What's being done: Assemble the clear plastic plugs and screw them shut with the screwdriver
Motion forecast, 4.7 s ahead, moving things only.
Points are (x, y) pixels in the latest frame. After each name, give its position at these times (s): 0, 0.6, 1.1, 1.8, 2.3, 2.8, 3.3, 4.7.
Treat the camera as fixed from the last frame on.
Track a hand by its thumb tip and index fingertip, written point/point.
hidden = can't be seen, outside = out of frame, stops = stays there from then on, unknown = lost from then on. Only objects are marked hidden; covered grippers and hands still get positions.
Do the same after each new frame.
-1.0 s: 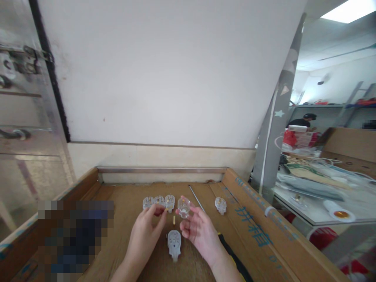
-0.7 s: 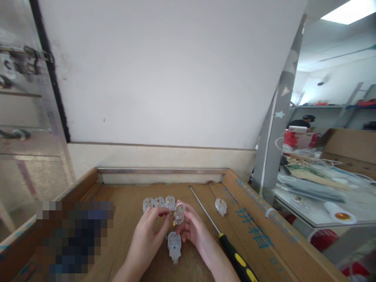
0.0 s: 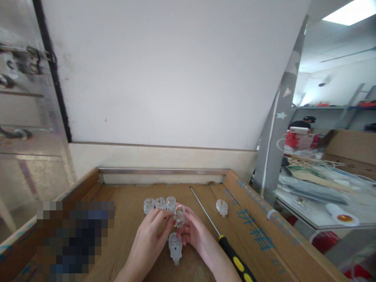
clear plastic plug half: (179, 216) (185, 209) (186, 207) (186, 207) (181, 213) (179, 217) (180, 218) (177, 221)
small brass pin: (175, 223) (175, 223) (175, 222) (176, 220) (176, 213) hidden hidden hidden
left hand: (171, 219)/(175, 220) (169, 218)/(173, 211) (172, 224)/(176, 225) (170, 224)/(172, 226) (171, 218)/(172, 218) (173, 221)/(178, 218) (172, 222)/(176, 221) (174, 224)/(177, 222)
right hand: (183, 211)/(176, 205) (189, 205)/(183, 200) (192, 204)/(187, 197) (192, 203)/(187, 196) (183, 211)/(180, 201) (184, 211)/(176, 203) (185, 210)/(177, 206) (181, 212)/(175, 211)

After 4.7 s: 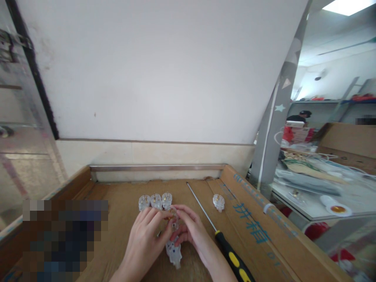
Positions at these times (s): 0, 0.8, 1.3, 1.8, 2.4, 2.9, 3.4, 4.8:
clear plastic plug half: (173, 219) (171, 219) (172, 220) (175, 222) (187, 209) (183, 214) (174, 221) (169, 216)
whitish plastic plug half with holes: (174, 251) (174, 251) (174, 251) (174, 251) (174, 251) (165, 220) (169, 221) (169, 214)
left hand: (169, 222)/(173, 220) (169, 219)/(172, 207) (168, 216)/(171, 209) (170, 220)/(174, 212) outside/(180, 231) (167, 232)/(168, 200) (169, 233)/(171, 199) (168, 211)/(172, 205)
right hand: (177, 209)/(171, 208) (175, 212)/(170, 209) (176, 211)/(170, 207) (177, 212)/(172, 216) (192, 200)/(190, 204) (185, 203)/(185, 209) (173, 213)/(173, 218) (176, 208)/(170, 204)

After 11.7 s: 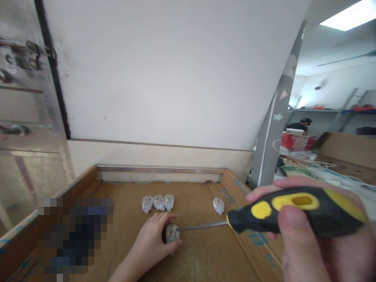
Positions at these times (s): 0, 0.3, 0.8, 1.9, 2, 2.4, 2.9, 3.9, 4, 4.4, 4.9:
black and yellow screwdriver: hidden (226, 208) (213, 201) (202, 193) (201, 193) (194, 185) (188, 182) (188, 178) (185, 179) (187, 178) (187, 184)
left hand: (175, 242)/(176, 219) (176, 243)/(177, 219) (177, 244)/(179, 219) (177, 243)/(179, 219) (177, 244)/(179, 219) (177, 241)/(180, 221) (174, 235)/(180, 227) (179, 241)/(177, 224) stops

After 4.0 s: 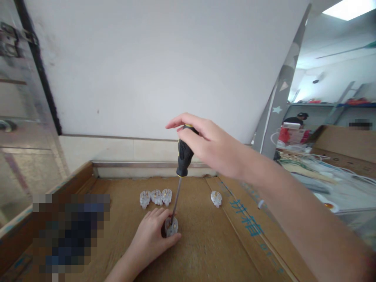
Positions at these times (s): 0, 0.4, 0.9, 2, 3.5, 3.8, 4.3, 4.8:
black and yellow screwdriver: (182, 173) (183, 173) (183, 178) (182, 178) (183, 179) (182, 180) (185, 185) (207, 191)
left hand: (177, 234)/(175, 219) (172, 230)/(177, 218) (173, 235)/(177, 217) (171, 229)/(177, 216) (171, 229)/(177, 216) (171, 228)/(176, 216) (171, 229)/(176, 216) (170, 225)/(175, 213)
right hand: (174, 128)/(167, 130) (177, 131)/(165, 130) (165, 132)/(166, 135) (165, 131)/(166, 132) (177, 148)/(165, 135) (165, 144)/(177, 140) (177, 152)/(175, 138) unknown

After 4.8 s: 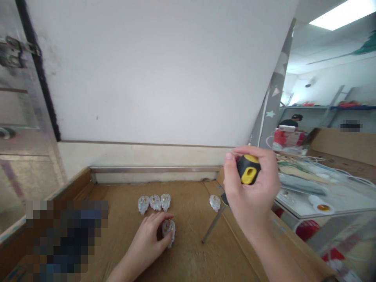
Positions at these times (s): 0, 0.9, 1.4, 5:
clear plastic plug half: (169, 231) (181, 223) (175, 205) (173, 205)
whitish plastic plug half with holes: (170, 236) (180, 227) (175, 209) (173, 209)
black and yellow screwdriver: (202, 195) (239, 205) hidden hidden
clear plastic plug: (215, 203) (215, 203) (215, 203) (182, 242)
left hand: (169, 232)/(174, 219) (183, 223)/(187, 219) (174, 204)/(181, 197) (179, 244)/(183, 235)

